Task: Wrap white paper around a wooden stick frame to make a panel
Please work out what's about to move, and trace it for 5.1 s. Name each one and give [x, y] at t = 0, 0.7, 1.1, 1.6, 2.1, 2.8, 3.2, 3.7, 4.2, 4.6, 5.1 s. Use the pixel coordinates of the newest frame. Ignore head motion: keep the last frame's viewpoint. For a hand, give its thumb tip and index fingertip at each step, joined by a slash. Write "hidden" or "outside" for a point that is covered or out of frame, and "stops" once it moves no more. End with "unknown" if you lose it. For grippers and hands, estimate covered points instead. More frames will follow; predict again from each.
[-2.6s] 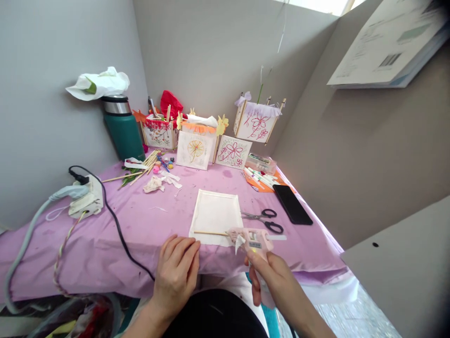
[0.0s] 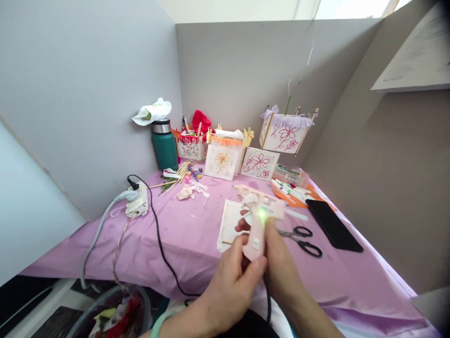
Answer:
pink hot glue gun: [261, 212] [190, 194] stops
white paper panel with wooden stick frame: [232, 223] [232, 223] [232, 223] [244, 229] stops
left hand: [265, 258]/[264, 245] [202, 211]/[196, 205] [240, 252]/[244, 243] [247, 255]/[249, 249] [249, 251]/[246, 255] [244, 251]/[245, 251] [248, 250]/[246, 254] [248, 249]/[244, 253] [248, 241]/[246, 248] stops
right hand: [264, 222]/[242, 221] [291, 268]/[281, 262] [285, 267]/[274, 263] [285, 264]/[276, 264] [283, 260]/[278, 258] [284, 267]/[279, 258] [285, 263]/[276, 265] [282, 259]/[278, 262] [281, 249]/[277, 247] [285, 264]/[284, 248] [284, 260]/[278, 252]

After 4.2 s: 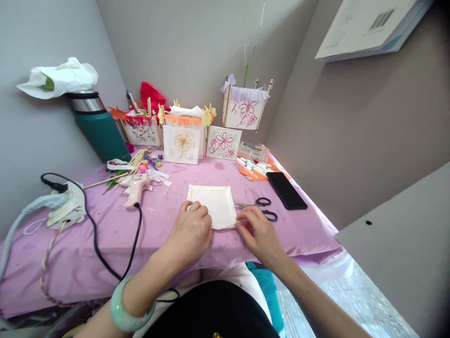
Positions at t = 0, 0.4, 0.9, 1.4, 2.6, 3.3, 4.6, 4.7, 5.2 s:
black-handled scissors: [255, 207] [255, 207] [255, 207] [255, 207] [228, 197] [232, 201] [216, 197] stops
left hand: [210, 224]/[208, 230] [211, 224]/[208, 231] [210, 224]/[208, 230] [211, 223]/[209, 229] [235, 211]/[234, 209] [234, 215]/[236, 215] [223, 236]/[221, 231] [220, 234]/[222, 232] [213, 230]/[214, 233]
right hand: [241, 223]/[238, 222] [244, 236]/[242, 222] [244, 233]/[237, 228] [244, 231]/[240, 227] [243, 233]/[239, 229] [244, 228]/[240, 223] [243, 233]/[242, 223] [243, 232]/[241, 226] [243, 226]/[239, 228]

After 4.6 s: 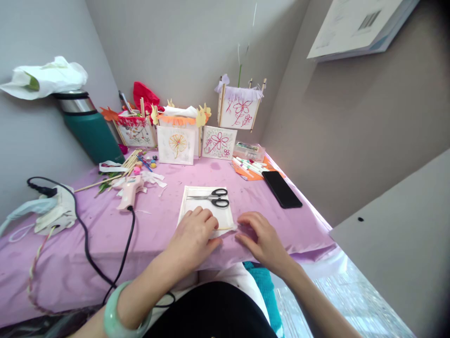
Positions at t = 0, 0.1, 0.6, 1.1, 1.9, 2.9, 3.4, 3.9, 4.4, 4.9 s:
left hand: [218, 237]/[216, 232] [215, 236]/[217, 233] [208, 231]/[209, 235] [206, 221]/[209, 224] [186, 212]/[189, 212] [174, 228]/[177, 232] [176, 222]/[182, 228] [176, 224]/[180, 223] [171, 214]/[174, 216] [195, 237]/[197, 229]
right hand: [238, 233]/[237, 224] [239, 232]/[237, 226] [238, 226]/[234, 228] [235, 221]/[234, 225] [221, 225]/[215, 224] [221, 225]/[215, 226] [221, 226]/[214, 226] [217, 229]/[213, 229] [217, 231]/[211, 231] [217, 232]/[211, 232]

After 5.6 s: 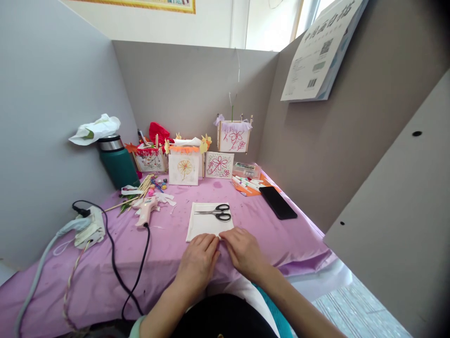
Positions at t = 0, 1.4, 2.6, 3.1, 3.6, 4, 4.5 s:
black-handled scissors: [214, 212] [264, 239] [253, 243] [251, 240] [251, 227] [243, 225] [252, 228]
left hand: [218, 250]/[222, 239] [232, 231]/[240, 234] [231, 231]/[235, 235] [228, 226]/[230, 230] [226, 237]/[235, 236] [227, 240]/[233, 239] [228, 239]/[232, 240]
right hand: [228, 242]/[219, 238] [274, 249]/[266, 236] [261, 250]/[256, 244] [263, 244]/[254, 241] [258, 233]/[254, 230] [248, 235]/[241, 232] [241, 242]/[233, 235]

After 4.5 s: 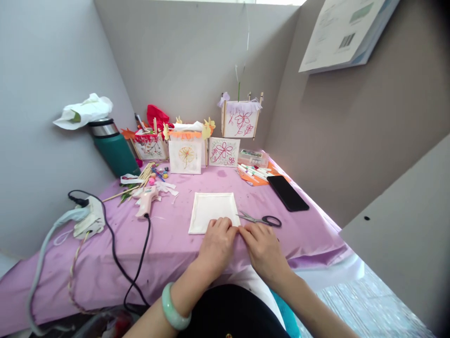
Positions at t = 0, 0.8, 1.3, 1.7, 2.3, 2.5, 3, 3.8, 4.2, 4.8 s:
white paper panel with wooden stick frame: [214, 211] [216, 213] [201, 204] stops
black-handled scissors: [260, 221] [257, 220] [265, 226] [261, 227] [249, 222] [248, 222] [242, 221] [263, 216] [266, 218] [266, 218]
left hand: [233, 231]/[237, 232] [206, 194]/[203, 187] [176, 214]/[177, 211] [214, 213]/[219, 211] [221, 210]/[223, 214] [223, 210]/[223, 213] [222, 213]/[223, 215] [214, 223]/[218, 223] [219, 217]/[222, 217] [217, 215]/[221, 213]
right hand: [248, 235]/[239, 227] [266, 227]/[259, 224] [275, 235]/[270, 229] [275, 235]/[268, 229] [259, 231]/[254, 222] [257, 230]/[254, 222] [247, 227]/[247, 223] [269, 220]/[268, 222] [229, 214]/[226, 214] [226, 215]/[226, 219]

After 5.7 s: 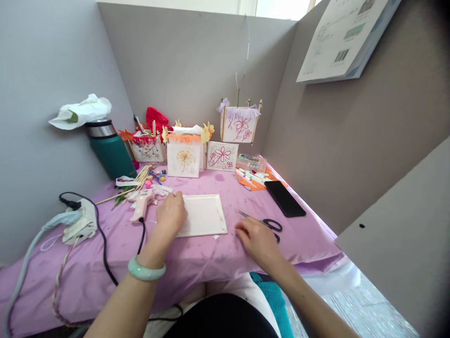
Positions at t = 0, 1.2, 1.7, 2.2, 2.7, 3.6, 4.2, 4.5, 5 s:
black-handled scissors: [263, 223] [246, 257] [246, 256] [239, 248] [241, 252] [237, 238] [234, 236] [248, 219] [253, 218]
left hand: [178, 203]/[180, 199] [217, 227]/[219, 232] [218, 225]/[219, 231] [218, 225]/[219, 233] [215, 223]/[216, 229] [210, 225]/[210, 229] [211, 225]/[210, 228] [204, 225]/[203, 229] [184, 225]/[185, 227]
right hand: [241, 228]/[237, 231] [253, 257]/[248, 262] [254, 253]/[249, 265] [244, 244]/[242, 257] [244, 251]/[245, 260] [250, 247]/[243, 242] [243, 243]/[238, 238] [255, 226]/[251, 219] [217, 234]/[212, 228]

